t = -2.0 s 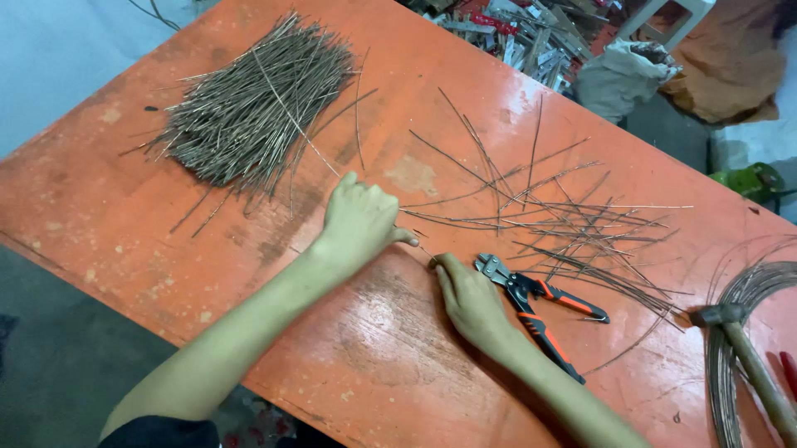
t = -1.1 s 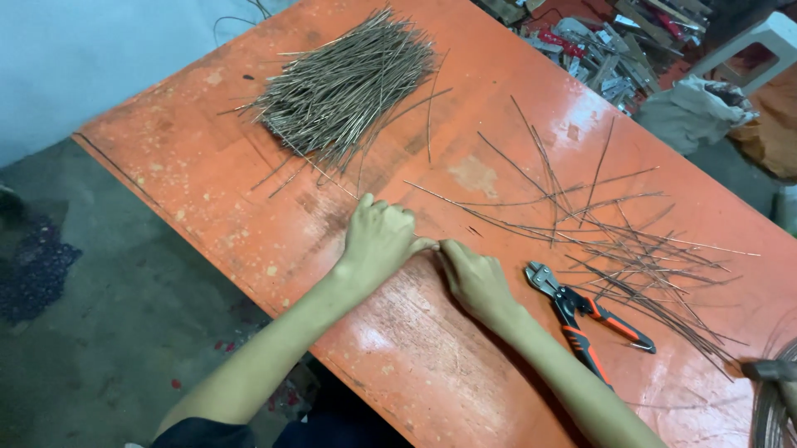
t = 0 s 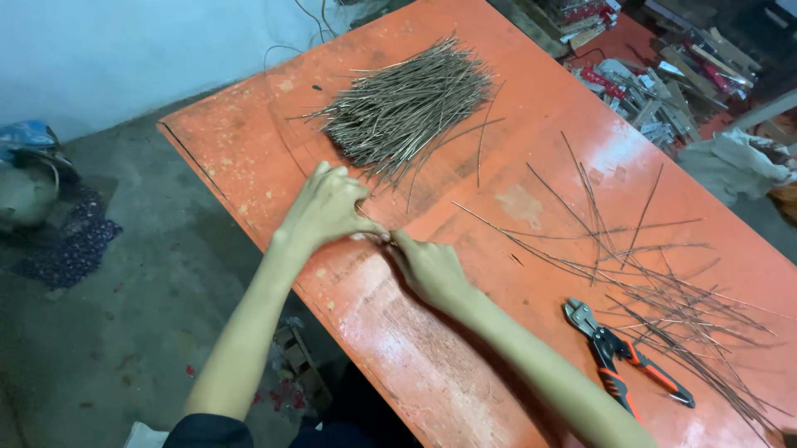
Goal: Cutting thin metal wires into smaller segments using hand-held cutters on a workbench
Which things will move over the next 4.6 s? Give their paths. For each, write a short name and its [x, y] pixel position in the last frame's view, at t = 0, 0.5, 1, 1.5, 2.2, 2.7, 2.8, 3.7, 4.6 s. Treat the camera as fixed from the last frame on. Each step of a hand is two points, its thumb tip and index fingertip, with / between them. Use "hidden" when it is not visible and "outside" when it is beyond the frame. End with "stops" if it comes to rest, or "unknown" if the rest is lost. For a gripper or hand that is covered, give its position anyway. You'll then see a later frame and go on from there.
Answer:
long thin copper-colored wire: [367, 218] [379, 151] [469, 223] [475, 205] [394, 259] [384, 260] [388, 265] [397, 267] [333, 238]
left hand: [388, 238]/[355, 209] [448, 252]/[422, 210] [517, 273]/[501, 276] [532, 336]/[534, 322] [329, 135]/[312, 105] [315, 180]/[298, 149] [316, 188]/[296, 156] [319, 207]/[292, 174] [245, 152]/[240, 132]
right hand: [394, 255]/[393, 243] [446, 255]/[443, 250] [520, 228]/[503, 204] [475, 210]/[460, 219] [427, 297]/[421, 287] [423, 291]/[418, 280] [415, 295]/[411, 278] [431, 289]/[423, 277] [402, 279]/[393, 266]

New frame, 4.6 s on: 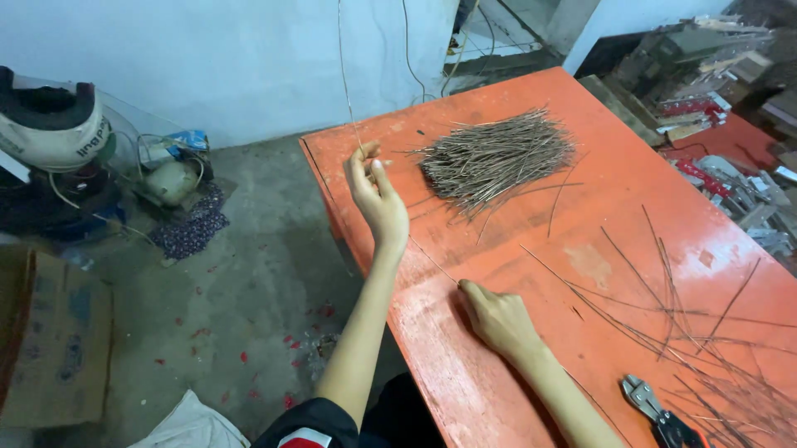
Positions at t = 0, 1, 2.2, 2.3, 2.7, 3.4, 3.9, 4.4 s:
long thin copper-colored wire: [417, 246] [431, 250] [458, 234] [450, 234] [401, 134] [430, 172] [416, 183] [404, 164]
left hand: [372, 163]/[373, 147] [358, 181]/[352, 156] [395, 141]/[403, 109] [405, 142]/[406, 116] [397, 167]/[409, 140] [396, 205]/[414, 185] [351, 178]/[353, 150] [512, 161]/[545, 149]
right hand: [466, 300]/[460, 288] [466, 295]/[463, 287] [503, 291]/[501, 283] [499, 290]/[496, 283] [456, 271]/[454, 246] [465, 165]/[435, 169] [446, 176]/[456, 171] [454, 238]/[442, 230]

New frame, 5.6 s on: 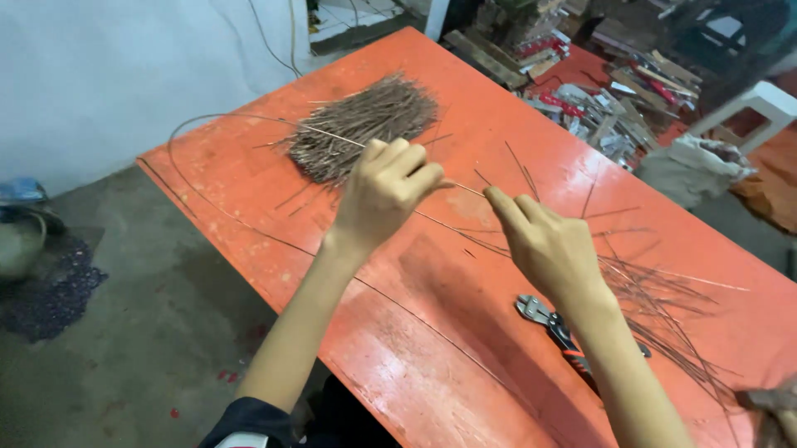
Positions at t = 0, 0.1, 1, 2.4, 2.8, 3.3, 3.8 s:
long thin copper-colored wire: [237, 115] [249, 112] [490, 204] [549, 259] [558, 257] [550, 257] [551, 261]
left hand: [455, 179]/[434, 176] [469, 184]/[442, 187] [486, 201]/[475, 199] [540, 261]/[533, 262] [552, 265]/[552, 264] [546, 256]/[536, 253] [549, 259]/[539, 258]
right hand: [513, 212]/[491, 197] [549, 232]/[530, 218] [592, 275]/[587, 270] [589, 276]/[613, 291] [595, 283]/[614, 298] [607, 281]/[607, 289] [610, 281]/[614, 295]

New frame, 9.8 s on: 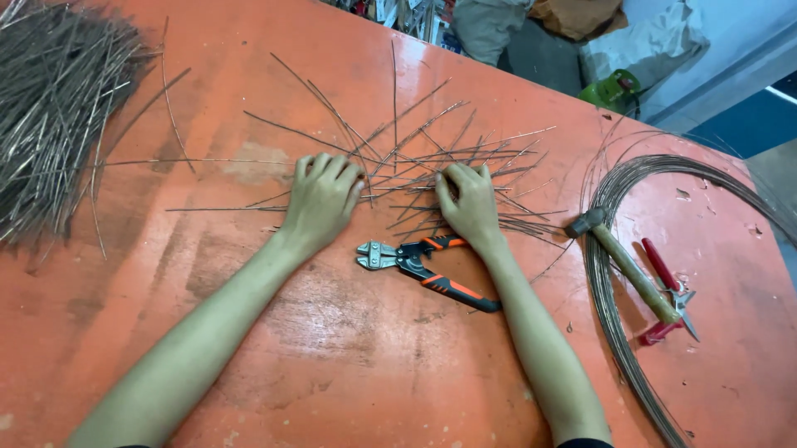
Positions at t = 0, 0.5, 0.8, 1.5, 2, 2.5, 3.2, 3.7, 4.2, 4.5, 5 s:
long thin copper-colored wire: [369, 177] [369, 175] [365, 175] [371, 178] [370, 179] [370, 183] [372, 188] [360, 182] [372, 196] stops
left hand: [362, 184]/[360, 174] [361, 183]/[360, 174] [359, 182]/[359, 174] [364, 187]/[367, 176] [362, 188]/[366, 176] [363, 195]/[364, 179] [367, 196]/[368, 188] [354, 181]/[347, 181] [383, 203]/[357, 207] [373, 189]/[350, 191] [372, 196]/[353, 195]
right hand: [436, 177]/[442, 185] [439, 176]/[444, 181] [439, 179]/[445, 183] [445, 179]/[452, 186] [443, 181]/[449, 187] [444, 180]/[451, 192] [448, 185]/[457, 198] [427, 192]/[438, 191] [435, 190]/[456, 204] [434, 181]/[453, 189] [456, 179]/[461, 190]

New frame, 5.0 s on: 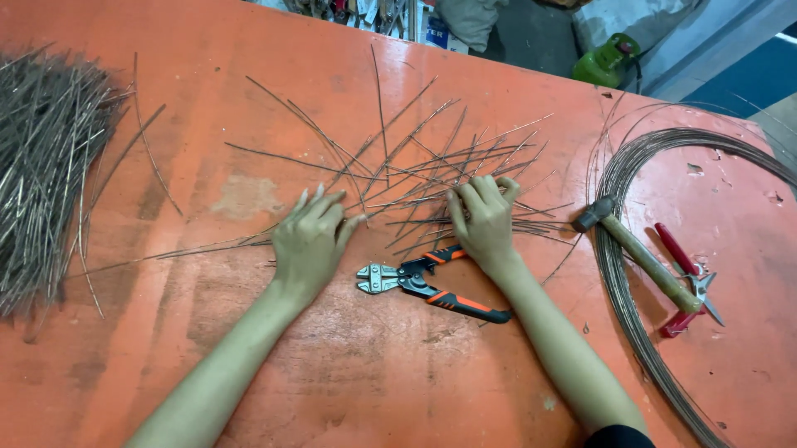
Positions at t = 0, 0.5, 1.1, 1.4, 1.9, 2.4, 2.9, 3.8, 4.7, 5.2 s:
left hand: [364, 216]/[345, 217] [361, 217]/[342, 224] [343, 210]/[328, 211] [345, 211]/[329, 212] [356, 215]/[337, 219] [357, 212]/[346, 214] [365, 215]/[351, 220] [367, 217]/[347, 216] [377, 217]/[345, 216] [362, 215]/[334, 219]
right hand: [449, 189]/[456, 200] [442, 191]/[453, 199] [481, 171]/[503, 189] [457, 174]/[478, 153] [414, 197]/[453, 136] [411, 201]/[444, 186] [412, 203]/[444, 182] [403, 212]/[449, 136] [401, 213]/[459, 131] [403, 212]/[447, 142]

